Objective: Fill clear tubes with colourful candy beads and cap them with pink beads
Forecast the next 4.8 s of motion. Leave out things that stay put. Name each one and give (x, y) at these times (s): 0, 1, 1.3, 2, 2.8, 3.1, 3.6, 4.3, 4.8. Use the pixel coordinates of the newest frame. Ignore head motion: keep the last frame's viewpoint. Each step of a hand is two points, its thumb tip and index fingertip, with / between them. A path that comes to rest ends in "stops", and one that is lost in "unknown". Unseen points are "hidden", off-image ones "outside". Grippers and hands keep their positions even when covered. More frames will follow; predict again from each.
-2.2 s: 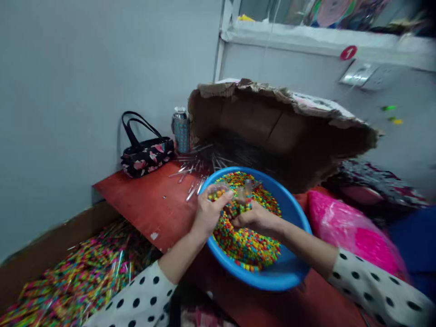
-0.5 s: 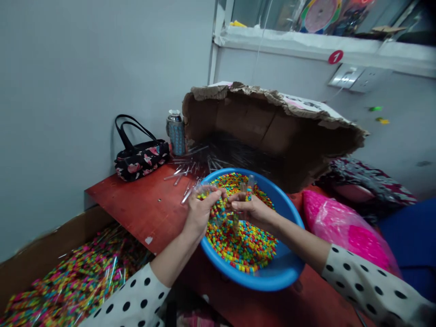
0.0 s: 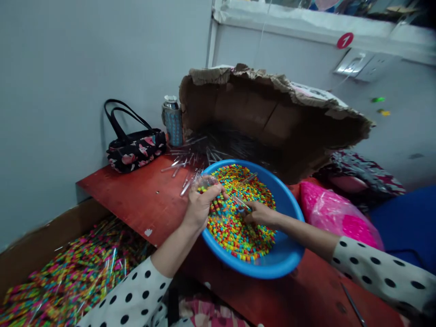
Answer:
bundle of clear candy tubes: (210, 193) (204, 194) (205, 192) (223, 193) (218, 189) (215, 190) (215, 189) (213, 197) (214, 197)
left hand: (222, 185)/(218, 186) (215, 187)/(210, 182) (214, 185)/(211, 183) (234, 191)/(226, 187) (228, 188)/(218, 178) (232, 186)/(217, 176) (233, 190)/(219, 175) (220, 190)/(210, 174) (220, 190)/(210, 175)
right hand: (246, 222)/(244, 217) (231, 198)/(228, 199) (226, 208)/(221, 202) (234, 199)/(231, 198) (230, 192)/(226, 188) (228, 201)/(221, 178) (224, 214)/(224, 177) (235, 220)/(230, 221) (236, 208)/(233, 207)

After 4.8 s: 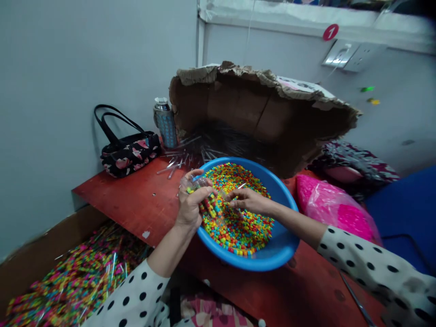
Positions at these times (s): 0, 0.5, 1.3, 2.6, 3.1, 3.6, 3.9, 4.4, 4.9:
bundle of clear candy tubes: (206, 194) (206, 195) (206, 196) (231, 193) (358, 321) (325, 294) (322, 279) (317, 277) (314, 275)
left hand: (211, 187)/(201, 174) (211, 190)/(200, 175) (211, 189)/(202, 175) (242, 192)/(231, 175) outside/(364, 290) (347, 319)/(327, 276) (338, 296)/(328, 274) (327, 293)/(324, 273) (327, 290)/(320, 267)
right hand: (232, 205)/(229, 204) (221, 214)/(216, 212) (226, 220)/(222, 216) (249, 196)/(243, 178) outside/(384, 294) (353, 313)/(340, 287) (357, 297)/(338, 277) (333, 206)/(337, 199) (337, 225)/(333, 222)

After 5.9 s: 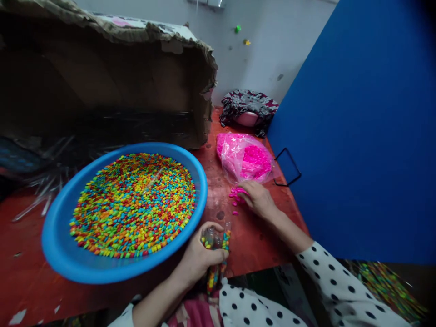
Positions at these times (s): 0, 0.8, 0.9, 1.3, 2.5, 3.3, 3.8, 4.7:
bundle of clear candy tubes: (215, 249) (211, 252) (212, 253) (211, 255) (208, 268) (206, 272) (204, 275) (206, 268)
clear tube of candy beads: (226, 238) (221, 244) (222, 245) (222, 248) (211, 201) stops
clear tube of candy beads: hidden hidden hidden hidden hidden (215, 270) (213, 274) (214, 201)
left hand: (227, 254)/(220, 233) (224, 255)/(218, 235) (225, 256)/(220, 235) (226, 262)/(221, 239) (219, 290)/(217, 252) (219, 281)/(211, 256) (217, 284)/(210, 260) (219, 275)/(211, 252)
right hand: (239, 195)/(236, 187) (236, 209)/(232, 207) (233, 216)/(228, 213) (230, 225)/(225, 225) (234, 210)/(231, 205) (222, 245)/(217, 246) (219, 269)/(218, 255) (249, 211)/(245, 210)

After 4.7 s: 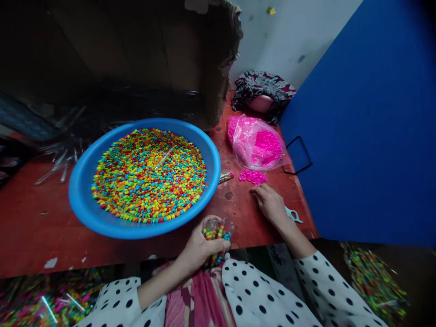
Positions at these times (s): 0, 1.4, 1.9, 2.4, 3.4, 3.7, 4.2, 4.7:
small pink cap: hidden (234, 218) (231, 222) (227, 228) (227, 225) (230, 225) (229, 228) (227, 231)
right hand: (256, 193)/(252, 192) (235, 219)/(234, 216) (233, 227)/(228, 220) (229, 237)/(226, 228) (230, 227)/(228, 224) (233, 225)/(231, 223) (232, 230)/(230, 227) (230, 238)/(228, 234)

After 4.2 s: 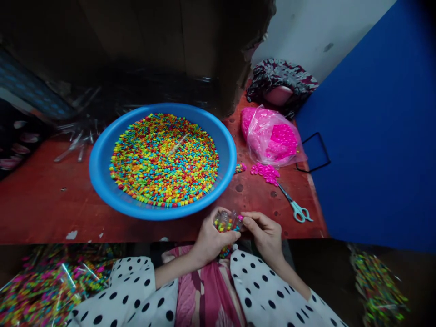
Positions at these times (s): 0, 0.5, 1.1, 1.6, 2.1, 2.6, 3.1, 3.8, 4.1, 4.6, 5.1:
small pink cap: (240, 218) (239, 221) (243, 217) (240, 219) (240, 219) (242, 218) (242, 220) (240, 228) (239, 227) (257, 198) (254, 200)
left hand: (240, 235)/(230, 218) (238, 236)/(229, 220) (239, 232)/(228, 219) (240, 235)/(231, 221) (240, 236)/(230, 222) (241, 237)/(232, 223) (241, 237)/(232, 222) (240, 242)/(231, 225) (241, 237)/(232, 222) (241, 233)/(232, 220) (247, 241)/(235, 221)
right hand: (244, 220)/(241, 217) (241, 227)/(239, 223) (246, 217)/(244, 215) (242, 220)/(239, 218) (244, 222)/(240, 218) (245, 220)/(241, 219) (247, 221)/(242, 218) (244, 235)/(240, 233) (243, 233)/(240, 229) (257, 201)/(254, 197) (299, 211)/(300, 205)

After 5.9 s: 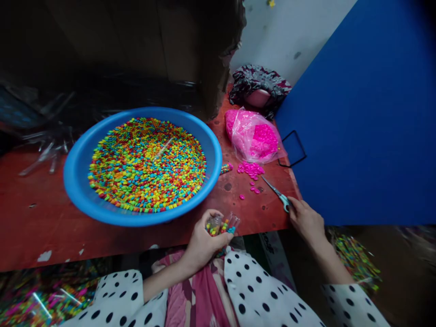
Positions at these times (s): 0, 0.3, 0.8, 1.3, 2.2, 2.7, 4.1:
bundle of clear candy tubes: (221, 228) (221, 224) (213, 224) (211, 224) (217, 225) (213, 223) (235, 259)
clear tube of candy beads: (232, 229) (231, 225) (247, 177) (205, 161) (194, 185) hidden hidden
clear tube of candy beads: hidden hidden (222, 220) (223, 221) (227, 222) (225, 222) (222, 181)
small pink cap: (242, 197) (242, 197) (242, 197) (242, 197) (234, 205) (230, 208) hidden
left hand: (233, 234)/(222, 219) (232, 230)/(220, 216) (228, 226)/(220, 217) (226, 227)/(219, 218) (231, 229)/(224, 220) (228, 226)/(220, 217) (236, 269)/(243, 259)
right hand: (290, 206)/(289, 197) (259, 211)/(256, 204) (260, 171)/(261, 163) (213, 163)/(217, 155) (235, 205)/(232, 202) (231, 216)/(227, 206) (257, 193)/(254, 192)

